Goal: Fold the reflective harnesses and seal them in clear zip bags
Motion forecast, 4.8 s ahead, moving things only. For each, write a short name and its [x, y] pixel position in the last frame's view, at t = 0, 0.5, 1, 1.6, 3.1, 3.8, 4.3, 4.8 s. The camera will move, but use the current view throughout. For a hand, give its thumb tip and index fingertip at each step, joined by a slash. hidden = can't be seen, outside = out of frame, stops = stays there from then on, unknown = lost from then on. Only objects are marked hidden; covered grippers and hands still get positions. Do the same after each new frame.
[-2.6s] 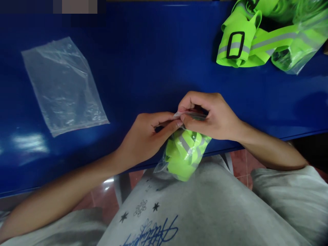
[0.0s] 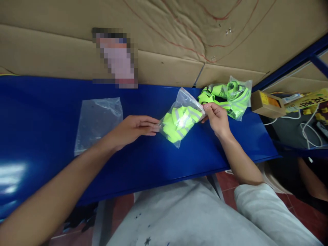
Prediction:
zip bag with folded neon harness: [180, 120] [178, 120] [176, 116] [206, 89] [187, 103] stops
empty clear zip bag: [99, 123] [99, 123] [99, 123] [99, 123] [166, 127] [147, 115] [115, 109] [115, 109]
neon reflective harness with black buckle: [210, 100] [210, 100] [210, 100] [210, 100] [210, 100] [197, 117] [177, 139] [153, 139]
right hand: [204, 104]/[201, 110] [200, 106]/[199, 108] [201, 105]/[201, 108] [221, 97]/[227, 92] [191, 116]/[187, 115] [194, 119]/[195, 112] [187, 181]/[168, 174] [183, 131]/[183, 118]

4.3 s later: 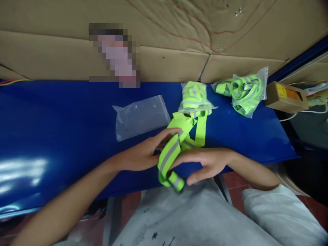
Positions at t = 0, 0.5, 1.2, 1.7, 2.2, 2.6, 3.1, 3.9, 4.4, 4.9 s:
neon reflective harness with black buckle: [179, 140] [155, 140] [170, 132] [173, 126] [178, 129] [169, 142] [169, 144] [164, 144] [161, 113] [151, 132]
left hand: [173, 157]/[183, 132] [144, 126]/[125, 146] [164, 138]/[161, 121] [126, 105]/[136, 112] unknown
right hand: [190, 185]/[170, 177] [187, 130]/[186, 117] [184, 135]/[180, 119] [214, 108]/[214, 114] [210, 117]/[205, 114] [195, 126]/[192, 124] [195, 127]/[194, 125] [204, 122]/[207, 124] [322, 94]/[323, 94] [232, 118]/[224, 116]

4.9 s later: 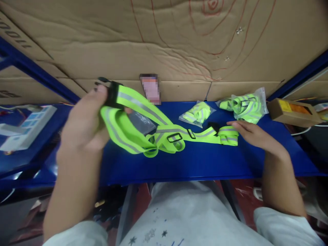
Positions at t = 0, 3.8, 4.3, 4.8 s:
neon reflective harness with black buckle: [167, 135] [174, 129] [189, 146] [184, 139]
right hand: [231, 126]/[226, 125] [324, 120]/outside unknown

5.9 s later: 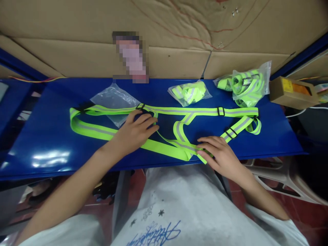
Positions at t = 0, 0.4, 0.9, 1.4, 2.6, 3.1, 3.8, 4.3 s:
neon reflective harness with black buckle: [177, 128] [176, 127] [175, 128] [174, 126] [167, 122] [166, 122] [164, 122] [159, 124]
left hand: [150, 129]/[158, 130] [145, 120]/[151, 120] [144, 117]/[141, 123] [153, 125]/[154, 111] [181, 150]/[189, 136] [190, 155]/[194, 150] [193, 151]/[198, 151] [177, 154]/[187, 150]
right hand: [198, 153]/[195, 149] [196, 156]/[187, 149] [201, 146]/[195, 145] [195, 120]/[191, 108] [225, 153]/[223, 149] [256, 130]/[247, 127] [247, 138]/[245, 139] [249, 131]/[246, 133]

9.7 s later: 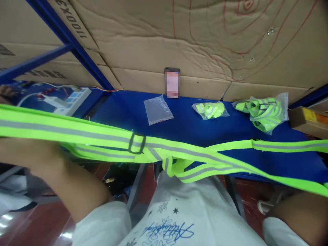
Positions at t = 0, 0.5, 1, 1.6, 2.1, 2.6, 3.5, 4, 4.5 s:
neon reflective harness with black buckle: hidden hidden [206, 166] [205, 163] [204, 159] [203, 158] [200, 136] [222, 127] [233, 106]

